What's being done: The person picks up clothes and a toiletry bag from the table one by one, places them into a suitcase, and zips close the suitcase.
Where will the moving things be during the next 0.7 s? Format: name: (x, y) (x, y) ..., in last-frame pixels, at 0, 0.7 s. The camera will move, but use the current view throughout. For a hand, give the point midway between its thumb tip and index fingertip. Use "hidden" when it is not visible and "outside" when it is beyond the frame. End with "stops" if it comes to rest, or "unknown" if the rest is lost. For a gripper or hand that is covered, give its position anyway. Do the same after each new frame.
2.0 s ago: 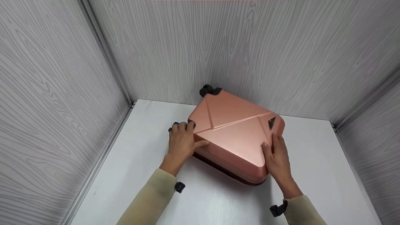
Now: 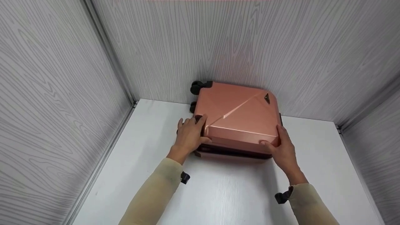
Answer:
right hand: (266, 129) (275, 128)

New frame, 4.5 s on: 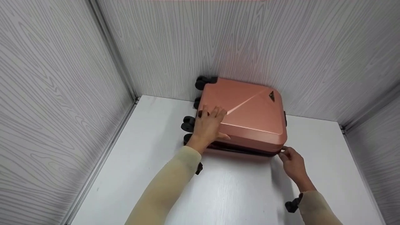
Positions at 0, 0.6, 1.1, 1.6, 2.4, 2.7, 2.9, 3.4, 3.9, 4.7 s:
left hand: (225, 121) (224, 123) (214, 121) (214, 121) (216, 122) stops

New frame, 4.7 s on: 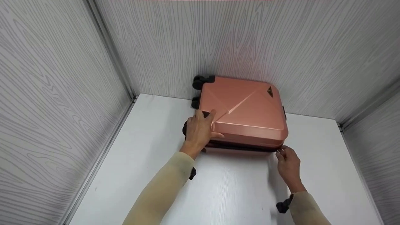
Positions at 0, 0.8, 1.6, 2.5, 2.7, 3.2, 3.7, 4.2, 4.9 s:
left hand: (217, 122) (217, 122) (225, 123) stops
right hand: (275, 151) (264, 150) (262, 153) (257, 153) (257, 153) (264, 155) (249, 152) stops

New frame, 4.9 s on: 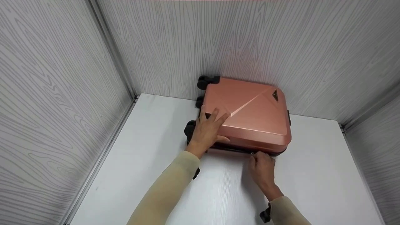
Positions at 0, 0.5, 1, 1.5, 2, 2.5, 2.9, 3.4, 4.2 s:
right hand: (250, 155) (250, 154) (253, 154) (241, 151) (239, 151) (241, 152) (237, 152) (227, 151) (225, 151)

